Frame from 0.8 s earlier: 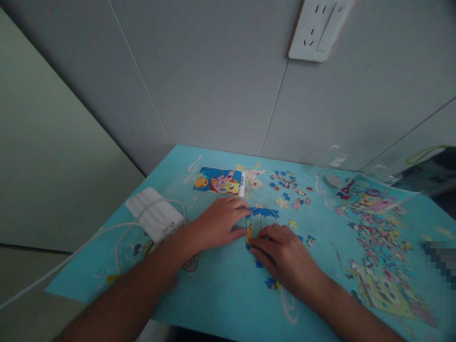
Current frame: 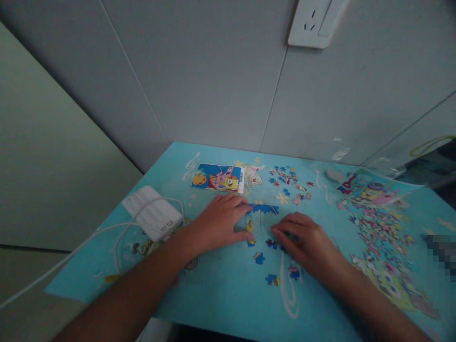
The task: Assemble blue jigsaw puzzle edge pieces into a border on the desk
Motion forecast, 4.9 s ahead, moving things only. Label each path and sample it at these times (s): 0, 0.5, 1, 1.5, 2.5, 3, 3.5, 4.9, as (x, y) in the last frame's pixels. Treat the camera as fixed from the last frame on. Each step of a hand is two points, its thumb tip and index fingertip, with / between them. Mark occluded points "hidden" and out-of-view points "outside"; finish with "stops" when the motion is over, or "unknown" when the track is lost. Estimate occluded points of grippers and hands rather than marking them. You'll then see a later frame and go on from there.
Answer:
small blue patterned puzzle piece: hidden hidden hidden hidden hidden (298, 226) (317, 225) (302, 228)
left hand: (253, 239)/(255, 210) (253, 240)/(255, 210) (252, 239)/(255, 209) (250, 238)/(254, 210) (251, 239)/(253, 210) (250, 236)/(254, 209) (249, 235)/(253, 209) (242, 233)/(247, 208)
right hand: (277, 233)/(273, 237) (273, 250)/(267, 244) (291, 237)/(286, 235) (297, 240)/(287, 239) (282, 286)/(276, 286) (302, 228)/(297, 230) (319, 224)/(318, 227) (309, 231)/(301, 228)

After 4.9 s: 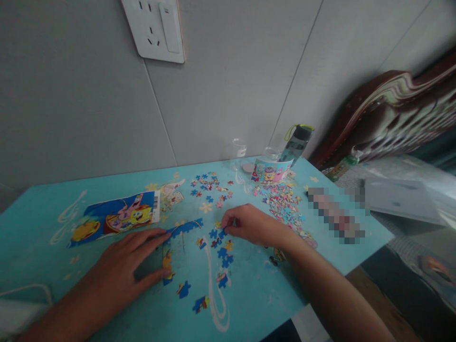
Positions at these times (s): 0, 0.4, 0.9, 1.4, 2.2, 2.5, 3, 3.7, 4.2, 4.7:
small blue patterned puzzle piece: (223, 231) (223, 216) (219, 204) (218, 211) (218, 204) (219, 204) (222, 205) (220, 203) (219, 206) (218, 210)
left hand: (166, 269)/(170, 235) (162, 266)/(170, 237) (163, 263)/(172, 233) (168, 256)/(171, 234) (162, 225)/(164, 222) (161, 229)/(162, 219) (167, 238)/(169, 223) (174, 250)/(185, 241) (173, 244)/(184, 237) (173, 245)/(184, 236)
right hand: (229, 231)/(223, 231) (225, 216)/(221, 217) (222, 209)/(216, 204) (219, 213)/(213, 210) (222, 210)/(216, 209) (222, 210)/(217, 208) (225, 208)/(217, 205) (225, 205)/(221, 201) (223, 207)/(217, 200) (222, 212)/(216, 208)

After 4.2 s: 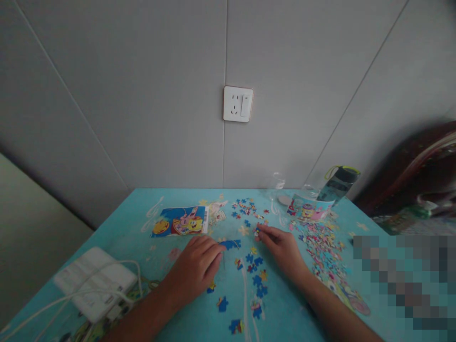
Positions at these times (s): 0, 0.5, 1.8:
small blue patterned puzzle piece: (257, 232) (255, 235) (245, 240)
right hand: (261, 233)/(255, 226) (258, 238)/(253, 232) (251, 242)/(244, 239)

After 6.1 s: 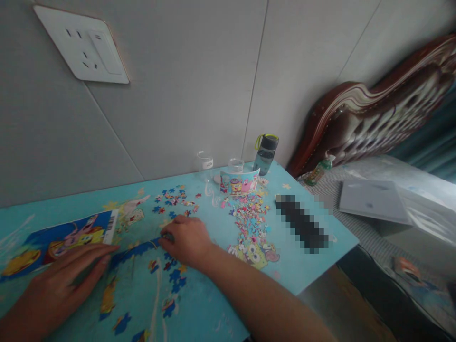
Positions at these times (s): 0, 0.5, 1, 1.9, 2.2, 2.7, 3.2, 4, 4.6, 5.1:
small blue patterned puzzle piece: (162, 237) (161, 238) (163, 236) (172, 235) (172, 234) (171, 236) (187, 227) (179, 237) stops
right hand: (160, 240)/(163, 234) (157, 241)/(164, 233) (163, 239)/(164, 233) (172, 236)/(166, 233) (173, 236)/(167, 233) (170, 236)/(164, 234) (186, 229)/(183, 226) (181, 242)/(180, 244) (183, 255)/(182, 253) (176, 272)/(178, 270)

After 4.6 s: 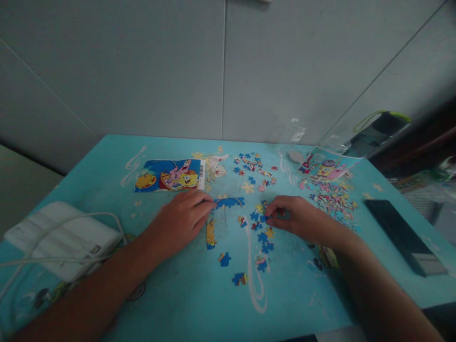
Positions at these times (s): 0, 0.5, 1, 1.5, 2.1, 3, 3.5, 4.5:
blue puzzle piece: (267, 247) (267, 247) (267, 247) (266, 248) (268, 256) (267, 261) (276, 185) (274, 189)
right hand: (271, 222)/(268, 220) (271, 237)/(271, 235) (272, 252)/(269, 252) (271, 251)/(268, 247) (271, 238)/(267, 239) (274, 265)/(263, 268) (281, 190)/(277, 188) (265, 284)/(257, 274)

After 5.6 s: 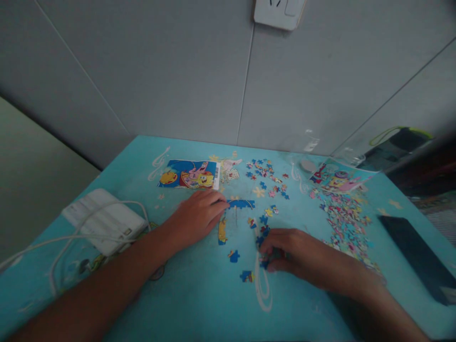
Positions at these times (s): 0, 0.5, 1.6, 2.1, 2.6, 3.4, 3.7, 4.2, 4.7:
blue puzzle piece with pink patch: (264, 263) (264, 263) (269, 220) (255, 202) (259, 206) (286, 199) (285, 195) (285, 195) hidden
right hand: (269, 270)/(262, 262) (270, 268)/(267, 262) (278, 221)/(269, 224) (261, 203)/(253, 199) (264, 208)/(259, 200) (289, 205)/(286, 202) (286, 213)/(283, 213) (287, 219)/(286, 217) (283, 209)/(281, 209)

